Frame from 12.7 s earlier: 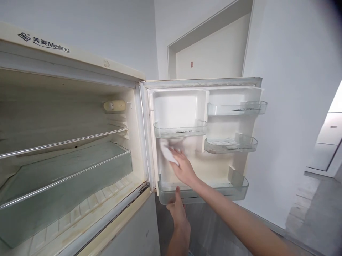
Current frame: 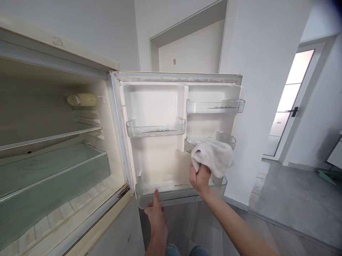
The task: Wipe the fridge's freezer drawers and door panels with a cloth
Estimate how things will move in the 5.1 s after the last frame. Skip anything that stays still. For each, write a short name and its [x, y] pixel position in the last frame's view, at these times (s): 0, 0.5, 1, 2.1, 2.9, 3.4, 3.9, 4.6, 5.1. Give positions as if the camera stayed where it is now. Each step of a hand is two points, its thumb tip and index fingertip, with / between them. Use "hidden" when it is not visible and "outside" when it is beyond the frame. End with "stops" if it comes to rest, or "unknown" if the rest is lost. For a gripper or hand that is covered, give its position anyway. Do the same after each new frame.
white cleaning cloth: [213, 156] [187, 173] [198, 166] [216, 172] [139, 158] [160, 148] [164, 158] [173, 151] [150, 163]
right hand: [190, 165]/[194, 158] [190, 173]/[188, 169] [205, 162]/[202, 158] [216, 171]/[213, 170] [130, 164]/[133, 153] [150, 157]/[151, 148] [157, 168]/[154, 161] [172, 161]/[163, 155] [148, 171]/[146, 165]

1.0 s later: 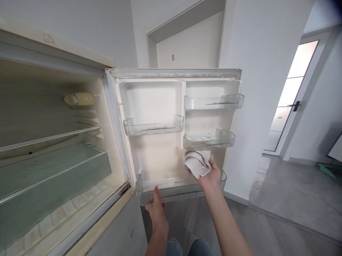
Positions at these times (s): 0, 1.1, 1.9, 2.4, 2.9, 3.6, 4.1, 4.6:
white cleaning cloth: [197, 163] [215, 169] [138, 157] [159, 146] [164, 155] [173, 149] [150, 160] [184, 160]
right hand: [204, 159]/[201, 154] [215, 168]/[212, 166] [129, 162]/[132, 151] [149, 155]/[150, 146] [157, 166]/[153, 159] [171, 158]/[162, 152] [148, 169]/[146, 163] [185, 163]/[184, 158]

